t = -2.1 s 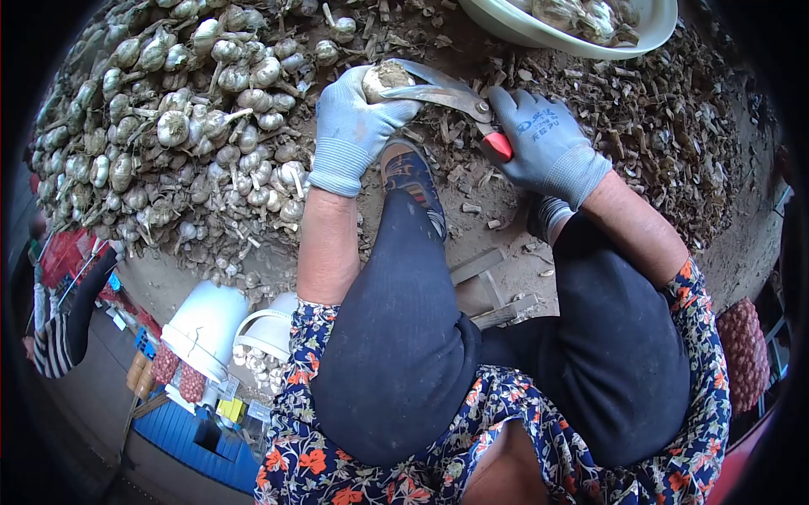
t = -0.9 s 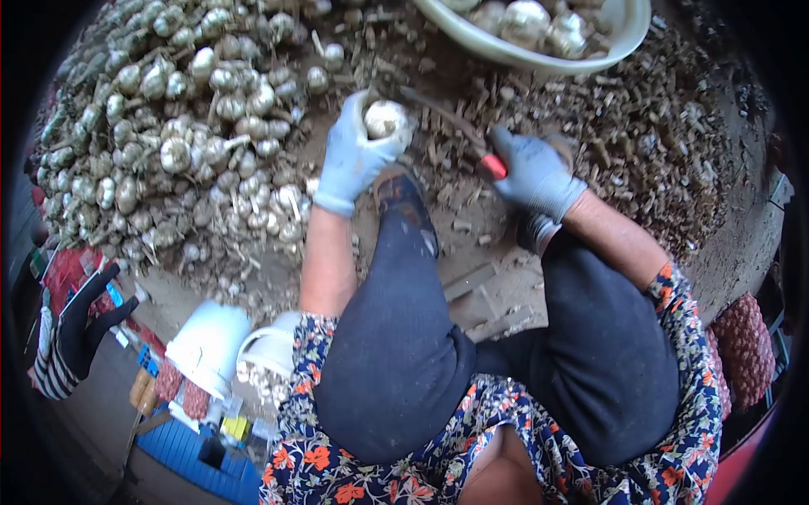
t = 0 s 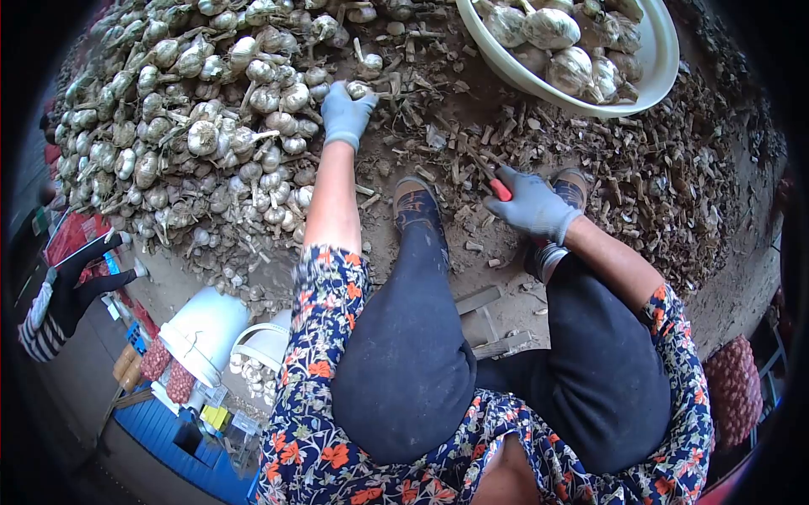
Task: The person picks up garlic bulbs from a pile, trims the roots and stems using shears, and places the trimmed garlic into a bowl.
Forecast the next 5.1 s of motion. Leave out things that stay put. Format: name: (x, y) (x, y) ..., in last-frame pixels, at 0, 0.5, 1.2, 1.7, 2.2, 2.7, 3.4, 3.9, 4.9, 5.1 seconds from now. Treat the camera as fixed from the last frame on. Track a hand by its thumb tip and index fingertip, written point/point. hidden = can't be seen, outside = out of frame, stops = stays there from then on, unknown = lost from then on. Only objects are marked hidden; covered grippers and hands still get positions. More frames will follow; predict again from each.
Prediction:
red-handled shears: (488, 175) (472, 148) (482, 150) (485, 153) (484, 168) (496, 152) (489, 142) (487, 149) (498, 145) (489, 134)
garlic bulb: (358, 90) (374, 125) (410, 125) (416, 131) outside hidden hidden hidden hidden hidden
garlic bulb: (372, 63) (372, 63) (372, 63) (372, 63) (372, 63) (386, 61) (403, 100) (416, 117) hidden hidden
left hand: (375, 98)/(352, 87) (395, 127)/(378, 113) (428, 149)/(409, 107) (435, 151)/(416, 113) (538, 10)/outside (403, 69)/(379, 59) (415, 120)/(403, 79) (432, 140)/(422, 100) (340, 21)/(320, 11) (340, 42)/(323, 29)
right hand: (488, 197)/(504, 186) (478, 176)/(492, 163) (497, 179)/(505, 143) (502, 186)/(511, 162) (496, 193)/(511, 179) (502, 182)/(518, 169) (494, 175)/(508, 145) (501, 176)/(515, 151) (505, 175)/(521, 164) (499, 164)/(514, 154)

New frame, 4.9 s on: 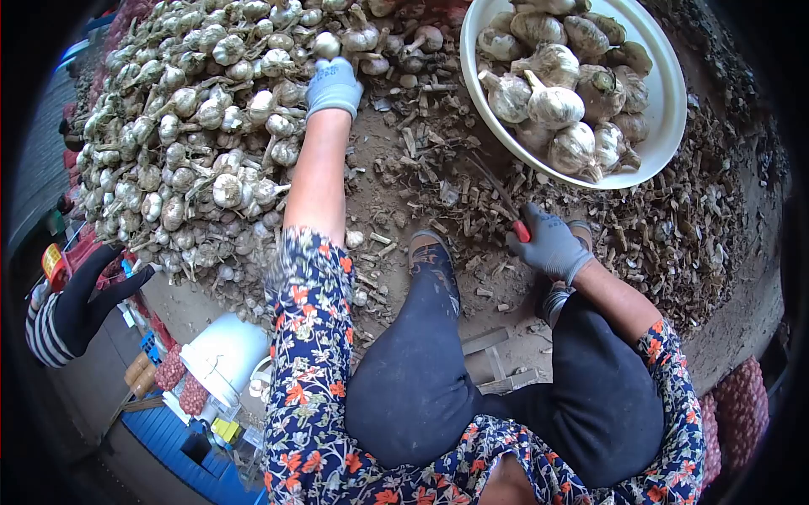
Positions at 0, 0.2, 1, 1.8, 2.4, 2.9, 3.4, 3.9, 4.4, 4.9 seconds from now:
red-handled shears: (506, 205) (498, 195) (467, 178) (461, 181) (460, 182) (484, 188) (483, 155) (459, 163) (485, 182) (479, 179)
garlic bulb: hidden (339, 92) (398, 143) (396, 144) (394, 156) (497, 53) stops
garlic bulb: (373, 63) (373, 63) (373, 63) (373, 63) (373, 63) (373, 63) (379, 76) (389, 133) (393, 140) (392, 141)
left hand: (354, 75)/(334, 63) (354, 98)/(337, 82) (415, 166)/(403, 133) (421, 162)/(390, 131) (406, 167)/(393, 145) (366, 1)/(340, 10) (391, 80)/(371, 63) (394, 137)/(377, 125) (379, 161)/(365, 134) (410, 158)/(400, 128)
right hand: (511, 236)/(528, 222) (505, 226)/(521, 213) (477, 206)/(492, 181) (471, 211)/(489, 193) (463, 217)/(484, 200) (485, 215)/(503, 207) (482, 185)/(496, 159) (460, 191)/(478, 184) (486, 214)/(505, 206) (482, 205)/(498, 187)

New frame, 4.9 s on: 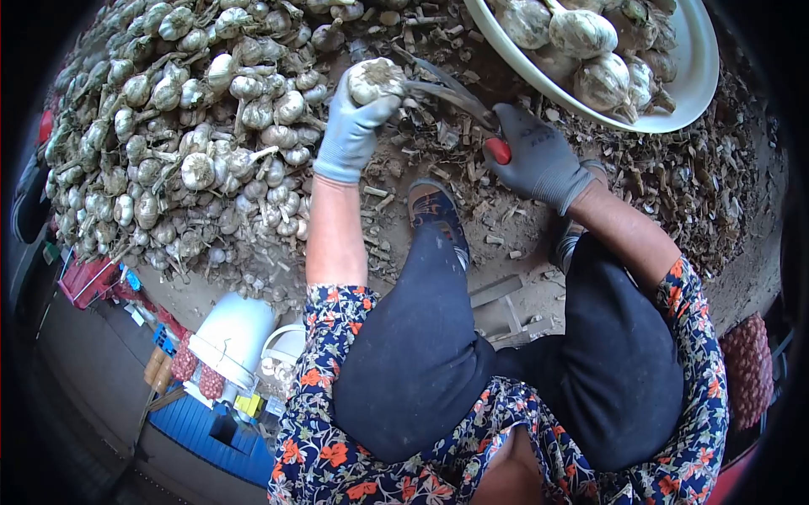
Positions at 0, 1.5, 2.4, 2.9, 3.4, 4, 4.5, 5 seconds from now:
red-handled shears: (484, 117) (528, 139) (462, 103) (464, 100) (463, 121) (496, 120) (499, 91) (476, 114)
garlic bulb: (377, 82) outside stops
garlic bulb: hidden hidden (377, 72) (389, 75) (385, 86) outside hidden hidden
left hand: (400, 98)/(384, 67) outside (403, 97)/(378, 48) (421, 88)/(389, 56) (385, 98)/(385, 64) unknown
right hand: (491, 146)/(507, 125) (520, 146)/(533, 129) (482, 133)/(489, 95) (479, 127)/(491, 107) (457, 170)/(482, 170) (489, 153)/(508, 160) (502, 125)/(510, 99) (481, 139)/(500, 136)

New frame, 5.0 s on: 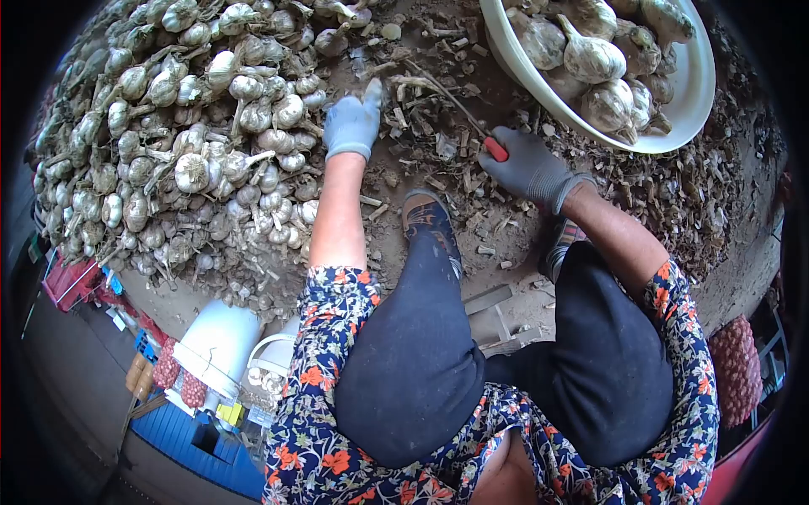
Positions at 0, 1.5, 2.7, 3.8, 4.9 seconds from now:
red-handled shears: (478, 128) (480, 145) (490, 129) (486, 131) (505, 170)
garlic bulb: (372, 96) (421, 101) (579, 11) stops
garlic bulb: (331, 42) (331, 42) (376, 57) (409, 95) hidden
left hand: (380, 79)/(356, 102) (451, 123)/(421, 82) (393, 67)/(370, 51) (422, 125)/(400, 66) (598, 32)/outside
right hand: (483, 152)/(500, 150) (485, 171)/(503, 147) (497, 157)/(511, 143) (494, 163)/(511, 134) (503, 177)/(518, 165)

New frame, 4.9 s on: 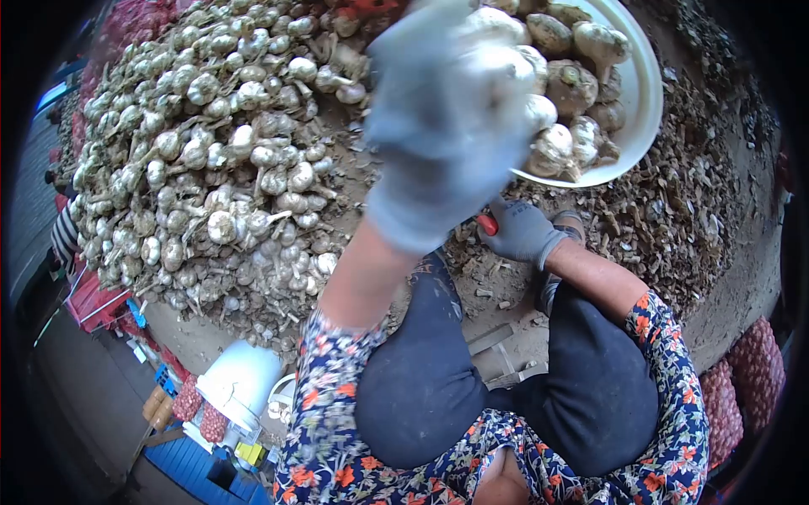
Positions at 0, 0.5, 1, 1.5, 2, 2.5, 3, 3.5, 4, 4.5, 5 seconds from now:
red-handled shears: (484, 218) (484, 188) (452, 171) (441, 185) (470, 201) (466, 202) (487, 202) (454, 176) (472, 197) (461, 200) (462, 205)
garlic bulb: (326, 80) (331, 75) (362, 132) (378, 167) (366, 175) (376, 142) hidden hidden hidden hidden hidden
garlic bulb: hidden hidden (389, 143) (397, 150) (406, 158) (406, 158) (406, 158) (387, 166) (369, 179) (392, 179) (409, 183)
left hand: (502, 98)/(455, 37) (340, 75)/(328, 95) (369, 148)/(360, 127) (396, 185)/(367, 145) (375, 187)/(369, 157) (410, 153)/(375, 110) (393, 131)/(378, 131) (399, 163)/(379, 167) (365, 192)/(365, 160) (412, 192)/(398, 165) (426, 194)/(404, 169)
right hand: (482, 225)/(497, 212) (490, 213)/(503, 198) (459, 198)/(470, 179) (452, 207)/(466, 183) (468, 234)/(485, 222) (466, 235)/(481, 239) (487, 234)/(499, 233) (459, 208)/(475, 207) (478, 229)/(494, 225) (473, 223)/(483, 201) (474, 228)/(487, 214)

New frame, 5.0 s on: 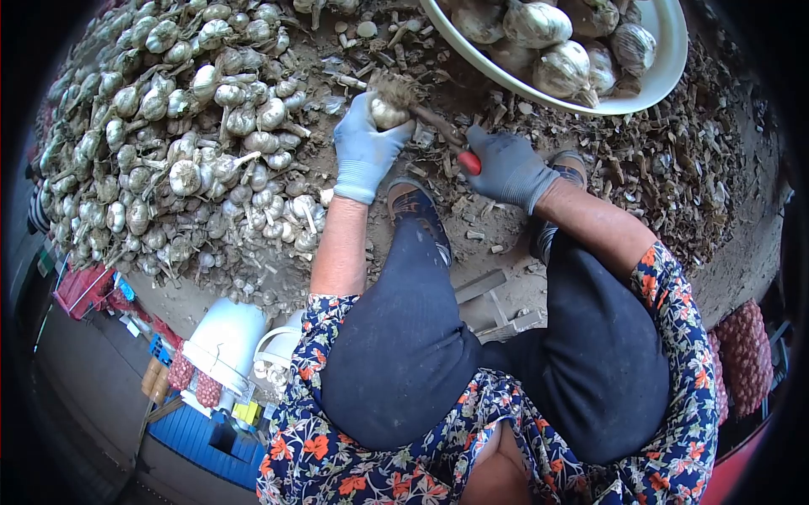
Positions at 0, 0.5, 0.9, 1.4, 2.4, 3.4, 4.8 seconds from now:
red-handled shears: (451, 135) (468, 130) (481, 126) (424, 90) (444, 115) hidden (429, 86)
garlic bulb: (340, 1) (340, 1) (350, 32) (363, 72) (365, 98) hidden (559, 17)
garlic bulb: (307, 0) (307, 0) (307, 0) (307, 0) (307, 0) (307, 0) (358, 69)
left hand: (409, 122)/(385, 95) (557, 18)/outside (362, 10)/outside (373, 82)/(344, 56) (373, 116)/(359, 80) (552, 16)/outside (381, 83)/(342, 47)
right hand: (466, 161)/(480, 147) (474, 162)/(486, 148) (479, 149)/(497, 138) (427, 120)/(452, 119) (459, 145)/(476, 119) (470, 156)/(484, 138) (444, 113)/(456, 97)

